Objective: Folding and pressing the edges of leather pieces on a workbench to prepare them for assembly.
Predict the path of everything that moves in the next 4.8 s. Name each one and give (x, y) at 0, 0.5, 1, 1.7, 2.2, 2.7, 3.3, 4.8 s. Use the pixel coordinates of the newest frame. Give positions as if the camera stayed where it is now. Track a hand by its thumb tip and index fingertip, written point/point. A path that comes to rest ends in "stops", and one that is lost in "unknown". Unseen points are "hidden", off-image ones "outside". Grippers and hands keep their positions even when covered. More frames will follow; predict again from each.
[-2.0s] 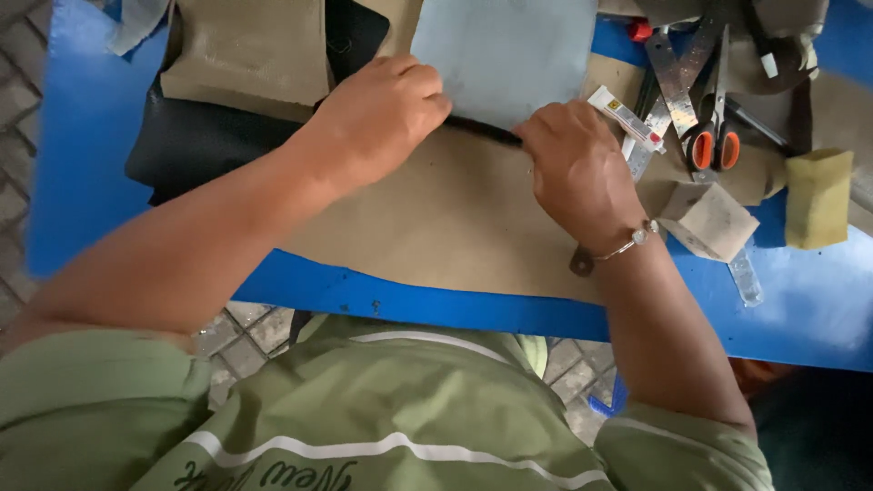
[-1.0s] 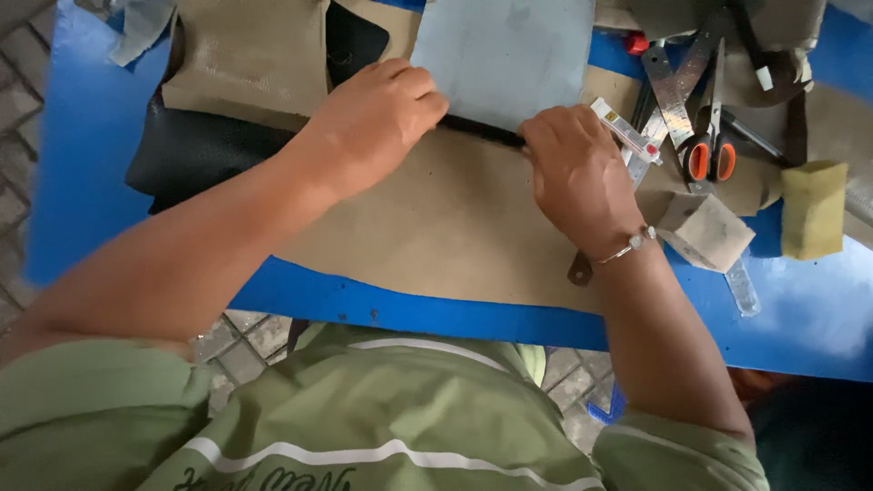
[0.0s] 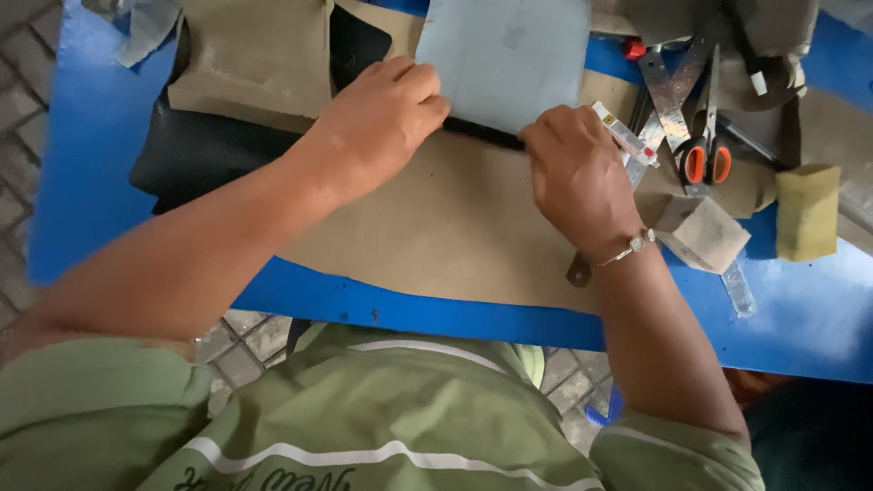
black leather piece with grey backing: (499, 71) (500, 73) (501, 72) (497, 76) (502, 75) (497, 80) (499, 85) (495, 91)
left hand: (398, 118)/(411, 133) (416, 128)/(433, 123) (408, 117)/(437, 112) (414, 125)/(426, 129) (403, 111)/(435, 107) (420, 118)/(423, 126) (412, 113)/(437, 99) (405, 97)/(430, 89)
right hand: (539, 143)/(529, 143) (542, 157)/(526, 159) (547, 149)/(528, 147) (541, 157)/(544, 167) (549, 142)/(537, 141) (536, 158)/(535, 150) (546, 140)/(534, 137) (547, 141)/(535, 125)

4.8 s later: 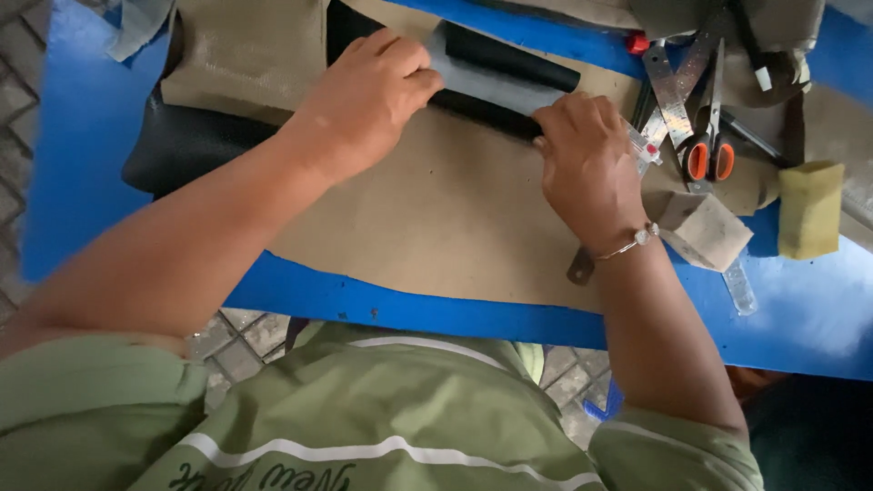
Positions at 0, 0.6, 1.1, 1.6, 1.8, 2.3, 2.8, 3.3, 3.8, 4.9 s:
black leather piece with grey backing: (496, 87) (493, 104) (483, 120) (487, 105) (488, 104) (483, 115) (486, 105) (485, 120) (487, 110) (465, 131)
left hand: (404, 93)/(429, 84) (412, 108)/(440, 86) (412, 125)/(433, 109) (429, 114)/(423, 103) (422, 102)/(444, 95) (422, 113)/(434, 97) (432, 106)/(444, 82) (413, 99)/(435, 98) (418, 99)/(438, 90) (464, 144)/(464, 106)
right hand: (549, 139)/(537, 122) (565, 148)/(541, 133) (537, 164)/(529, 141) (551, 136)/(534, 120) (544, 133)/(529, 114) (544, 149)/(531, 133) (532, 141)/(535, 114) (549, 143)/(530, 107) (546, 139)/(532, 108) (459, 206)/(479, 182)

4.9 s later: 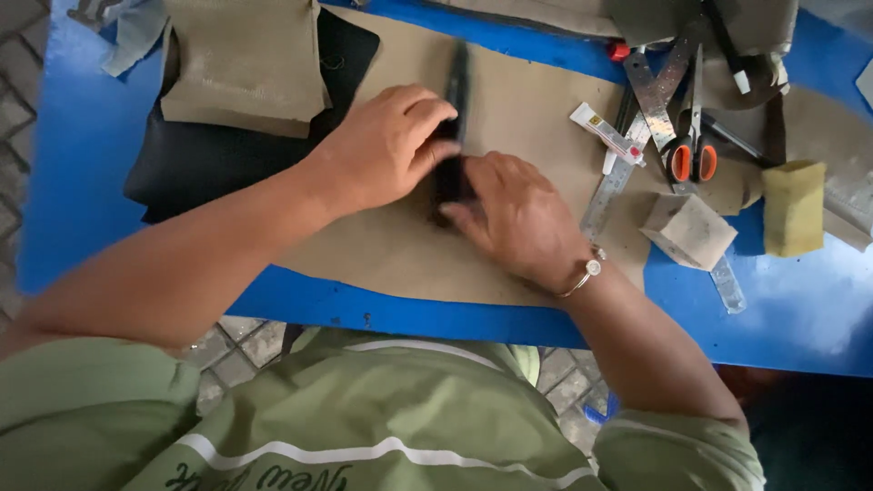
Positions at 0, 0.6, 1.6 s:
black leather piece with grey backing: (453, 136) (465, 150) outside
left hand: (452, 149)/(452, 112) (423, 154)/(448, 129) unknown
right hand: (449, 209)/(468, 185) (507, 165)/(493, 149) (594, 33)/(584, 22)

